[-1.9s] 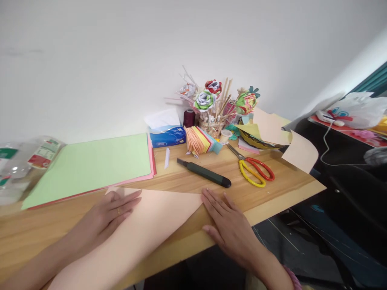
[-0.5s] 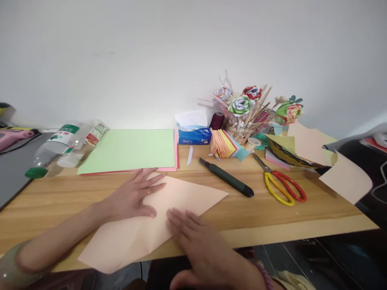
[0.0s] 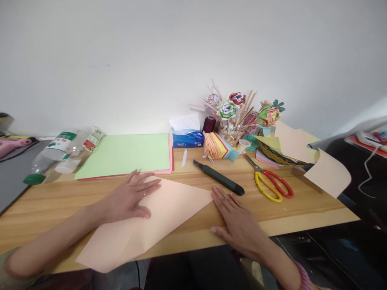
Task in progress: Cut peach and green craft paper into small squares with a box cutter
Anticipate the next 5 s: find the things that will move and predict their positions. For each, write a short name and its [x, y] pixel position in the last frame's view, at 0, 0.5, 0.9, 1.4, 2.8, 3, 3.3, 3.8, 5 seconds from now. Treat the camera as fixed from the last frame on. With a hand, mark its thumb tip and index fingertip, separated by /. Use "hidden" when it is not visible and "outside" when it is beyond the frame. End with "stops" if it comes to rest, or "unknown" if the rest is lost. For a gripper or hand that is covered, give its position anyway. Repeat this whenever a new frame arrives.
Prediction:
peach paper sheet: [148, 217] [151, 213] [150, 210] [152, 210] [150, 212] [153, 216] [119, 222] [141, 215] [139, 221]
left hand: [148, 212]/[161, 185] [244, 261]/[219, 206] [190, 253]/[186, 224] outside unknown
right hand: [211, 226]/[210, 193] [215, 220]/[210, 194] [210, 225]/[212, 192] [209, 223]/[211, 192] [213, 230]/[210, 200] [217, 245]/[213, 213] [218, 245]/[215, 213] [202, 260]/[196, 226] [191, 253]/[188, 216]

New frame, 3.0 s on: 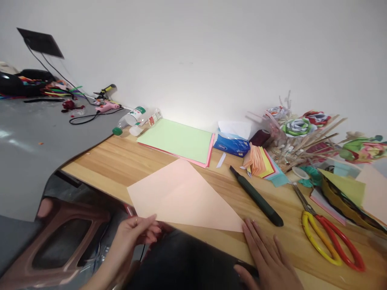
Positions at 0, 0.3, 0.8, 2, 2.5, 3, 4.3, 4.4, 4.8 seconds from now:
peach paper sheet: [181, 197] [157, 187] [175, 190] [172, 194] [211, 179] [329, 94] [202, 202] [206, 193] [204, 187]
right hand: [234, 260]/[243, 225] [235, 261]/[245, 227] [215, 262]/[222, 226] [207, 249]/[213, 214] [250, 211]/[235, 171] outside [238, 223]/[224, 213] [234, 216]/[225, 214] [230, 206]/[232, 217]

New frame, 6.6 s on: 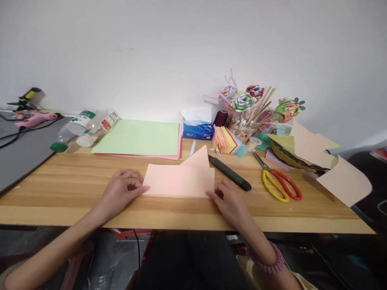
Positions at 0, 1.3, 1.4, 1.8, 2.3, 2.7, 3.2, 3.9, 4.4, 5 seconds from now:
left hand: [148, 187]/[140, 193] [147, 190]/[137, 193] [147, 189]/[137, 188] [145, 190]/[165, 195] [168, 188]/[181, 192] [168, 192]/[183, 193] [165, 192]/[186, 195] [165, 194]/[188, 197] [167, 195]/[189, 198] [166, 196]/[186, 197]
right hand: [209, 190]/[216, 199] [208, 192]/[217, 198] [208, 191]/[217, 197] [201, 202]/[192, 194] [198, 204]/[187, 195] [199, 204]/[187, 195] [203, 203]/[191, 194] [208, 205]/[194, 193] [228, 205]/[214, 192] [187, 231]/[192, 193]

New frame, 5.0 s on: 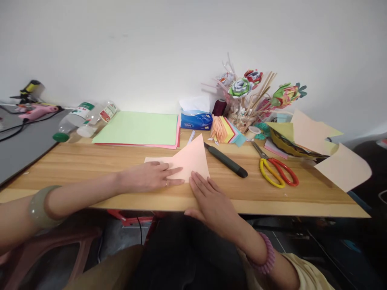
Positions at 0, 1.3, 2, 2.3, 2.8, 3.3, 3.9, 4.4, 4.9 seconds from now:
peach paper sheet: [186, 164] [175, 182] [187, 188] [191, 191] [218, 189] [203, 177] [196, 174] [200, 179] [252, 188]
dark green box cutter: [226, 160] [226, 160] [232, 158] [261, 168] [302, 198] [300, 223] [292, 242] [270, 195] [275, 196]
small white paper strip: [192, 137] [192, 137] [192, 137] [192, 137] [182, 150] [162, 155] [144, 161] stops
left hand: [164, 183]/[183, 183] [135, 180]/[147, 188] [204, 183]/[216, 178] [213, 185]/[224, 181] [232, 180]/[224, 157] [208, 146]/[214, 140] [224, 204]/[228, 200] [221, 212]/[227, 213] [258, 146]/[248, 161]
right hand: [183, 213]/[189, 180] [225, 182]/[227, 166] [240, 169]/[235, 157] [265, 183]/[262, 166] [296, 209]/[287, 188] [294, 231]/[282, 209] [300, 265]/[285, 232] [276, 206]/[271, 191] [267, 174]/[259, 171]

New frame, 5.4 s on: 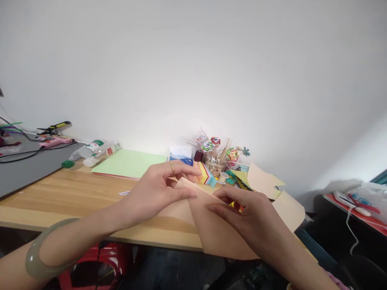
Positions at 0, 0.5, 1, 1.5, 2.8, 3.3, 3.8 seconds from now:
peach paper sheet: [204, 217] [211, 232] [203, 232] [196, 239] [181, 254] [175, 229] [174, 181]
left hand: [197, 189]/[200, 176] [194, 197]/[191, 194] [192, 200]/[190, 202] [187, 208]/[186, 213] [183, 232]/[172, 245] unknown
right hand: [209, 200]/[219, 213] [212, 204]/[213, 216] [203, 205]/[206, 212] [201, 212]/[201, 221] [192, 236]/[188, 248] [214, 220]/[212, 229] [210, 191]/[206, 193]

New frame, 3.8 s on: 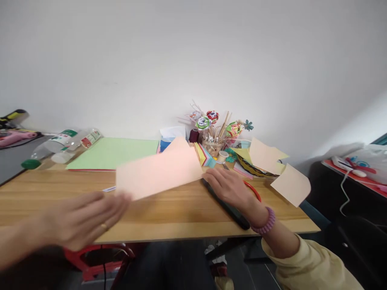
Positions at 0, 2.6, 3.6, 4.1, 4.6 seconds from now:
peach paper sheet: [164, 170] [160, 177] stops
black smartphone: hidden [126, 237] [149, 216] stops
left hand: [112, 215]/[133, 216] [123, 279]/[138, 232] [130, 263]/[151, 210] [129, 267]/[153, 211] [128, 271]/[154, 213]
right hand: [209, 177]/[204, 179] [150, 225]/[155, 199] [146, 252]/[174, 202] [147, 253]/[174, 200] [154, 239]/[177, 194]

